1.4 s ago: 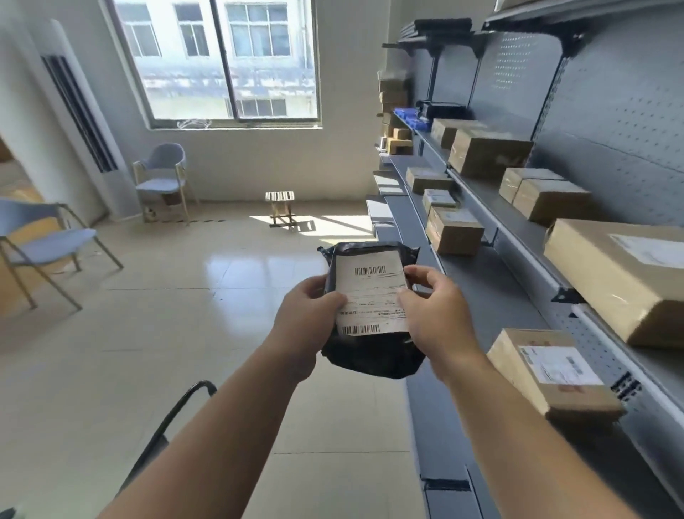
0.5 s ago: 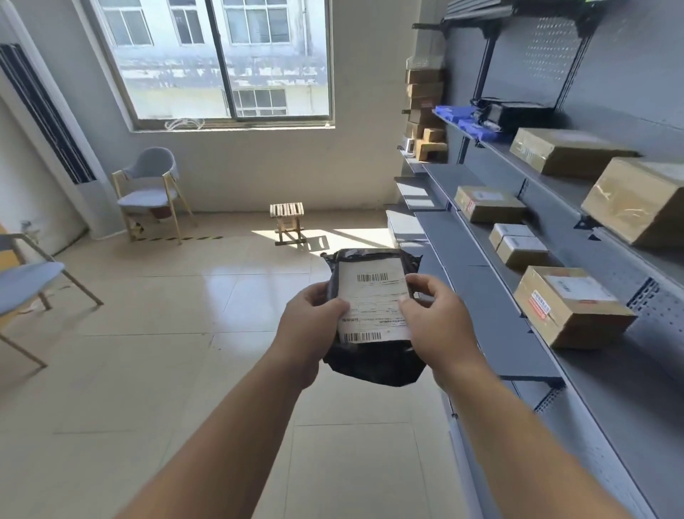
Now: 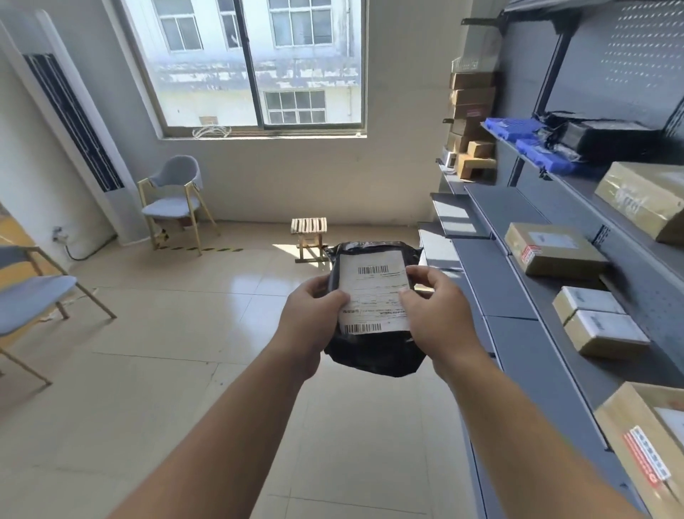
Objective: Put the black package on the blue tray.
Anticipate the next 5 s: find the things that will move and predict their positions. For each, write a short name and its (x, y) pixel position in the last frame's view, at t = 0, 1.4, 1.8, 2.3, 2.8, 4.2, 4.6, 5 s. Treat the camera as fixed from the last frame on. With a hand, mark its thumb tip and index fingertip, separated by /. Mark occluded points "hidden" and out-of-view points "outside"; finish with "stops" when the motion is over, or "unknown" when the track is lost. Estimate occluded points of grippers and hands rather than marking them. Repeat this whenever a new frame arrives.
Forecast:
black plastic package with white label: (373, 308) (441, 153) (479, 133) (552, 124) (593, 127) (600, 132) (600, 132) hidden
left hand: (343, 296)/(345, 276) (428, 128)/(430, 124) (462, 108)/(465, 103) (525, 94)/(530, 89) (564, 94)/(570, 94) (573, 93)/(596, 80) (563, 124)/(593, 113) (514, 181)/(551, 178)
right hand: (406, 284)/(403, 271) (456, 124)/(458, 118) (484, 105)/(488, 98) (542, 93)/(555, 85) (575, 91)/(597, 87) (574, 96)/(600, 90) (560, 125)/(587, 117) (498, 181)/(512, 183)

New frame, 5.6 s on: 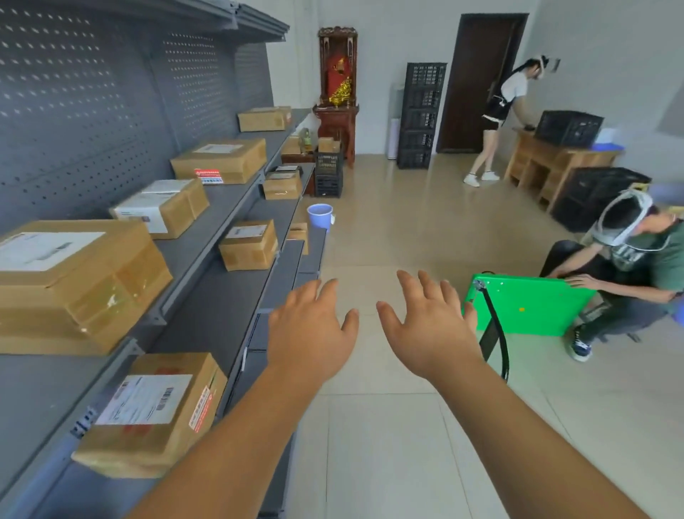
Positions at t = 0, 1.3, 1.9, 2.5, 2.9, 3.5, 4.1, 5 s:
left hand: (354, 305)/(334, 276) (372, 176)/(362, 169) (371, 156)/(367, 150) (365, 140)/(360, 138) (349, 133)/(344, 131) (338, 132)/(334, 131) (317, 136)/(311, 136) (302, 150)/(295, 152)
right hand: (385, 298)/(403, 268) (382, 171)/(388, 165) (384, 153)/(393, 151) (373, 136)/(377, 133) (356, 129)/(360, 128) (346, 127)/(348, 126) (322, 132)/(320, 133) (301, 147)/(296, 148)

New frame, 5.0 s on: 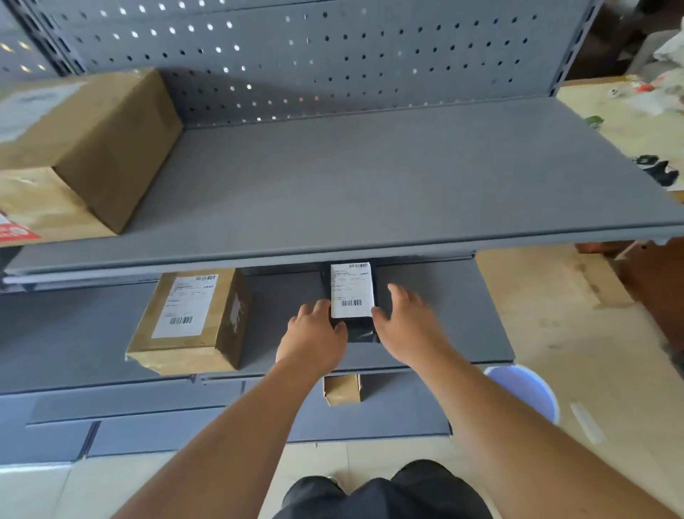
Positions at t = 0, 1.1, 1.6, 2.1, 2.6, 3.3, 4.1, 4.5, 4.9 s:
black plastic package with white label: (352, 299) (350, 299) (338, 312) (314, 320) (235, 368) outside hidden hidden hidden
left hand: (339, 321)/(328, 301) (337, 314)/(335, 313) (322, 320)/(319, 315) (294, 333)/(285, 328) (219, 401)/(200, 402) outside unknown
right hand: (377, 308)/(391, 289) (369, 309)/(365, 310) (360, 320)/(353, 309) (335, 326)/(327, 314) (260, 374)/(257, 351) outside unknown

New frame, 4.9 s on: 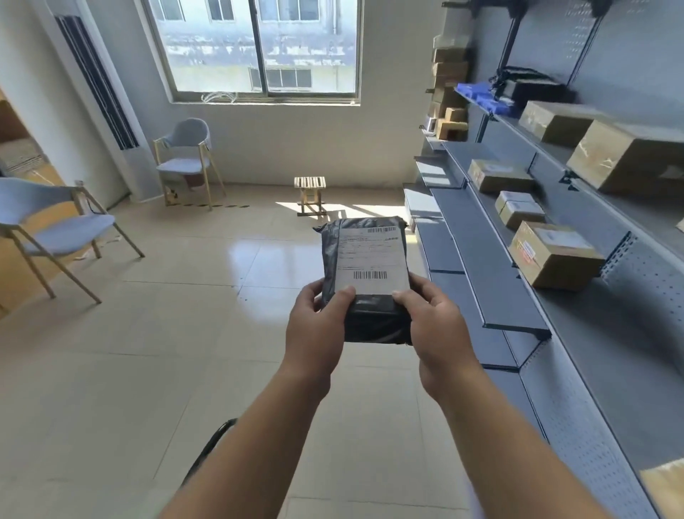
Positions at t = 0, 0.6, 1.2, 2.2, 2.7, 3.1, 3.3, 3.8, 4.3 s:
black plastic package with white label: (367, 279) (387, 170) (369, 129) (401, 81) (439, 72) (481, 60) (499, 59) (529, 59) (534, 69)
left hand: (348, 287)/(338, 278) (377, 167)/(370, 164) (363, 125)/(358, 124) (397, 74)/(393, 76) (430, 68)/(430, 66) (467, 56)/(465, 53) (483, 55)/(484, 53) (512, 49)/(511, 58) (520, 56)/(522, 63)
right hand: (401, 291)/(397, 271) (407, 169)/(404, 161) (385, 126)/(382, 121) (410, 79)/(410, 76) (442, 68)/(443, 65) (476, 57)/(482, 53) (491, 57)/(495, 53) (519, 56)/(523, 53) (527, 59)/(533, 57)

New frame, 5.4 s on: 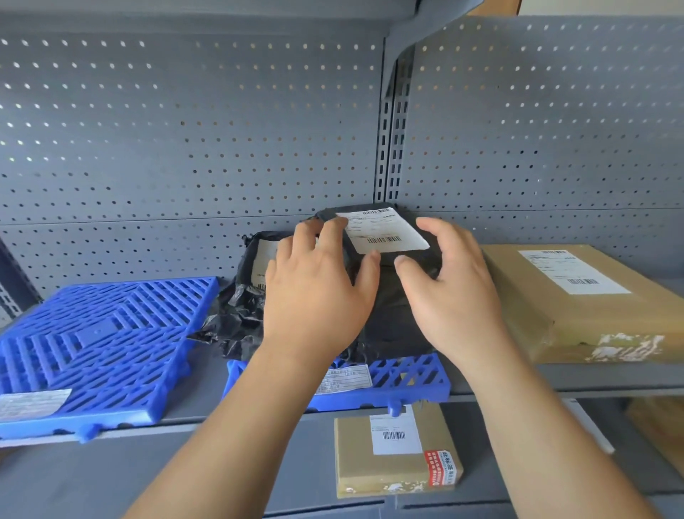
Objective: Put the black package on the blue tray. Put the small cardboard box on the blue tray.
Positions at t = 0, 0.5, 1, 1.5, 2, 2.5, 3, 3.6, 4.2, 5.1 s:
left hand: (371, 252)/(337, 223) (400, 269)/(369, 231) outside/(630, 275) outside outside outside unknown
right hand: (404, 256)/(416, 216) (447, 278)/(462, 236) outside outside unknown

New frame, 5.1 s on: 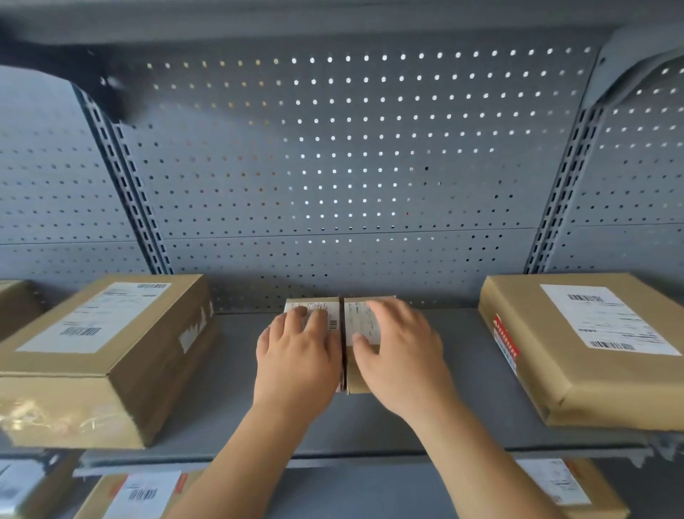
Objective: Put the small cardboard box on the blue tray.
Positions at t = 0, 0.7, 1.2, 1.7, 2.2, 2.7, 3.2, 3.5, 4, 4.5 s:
small cardboard box with white label: (312, 337) (302, 330) (283, 380) outside hidden hidden hidden hidden hidden hidden
small cardboard box with white label: (370, 337) (378, 331) (391, 360) (176, 465) hidden hidden hidden hidden hidden outside
left hand: (329, 330)/(323, 321) (336, 346)/(315, 307) (335, 403)/(302, 352) outside unknown
right hand: (360, 332)/(367, 301) (353, 346)/(370, 325) (384, 391)/(390, 351) outside/(160, 428) unknown

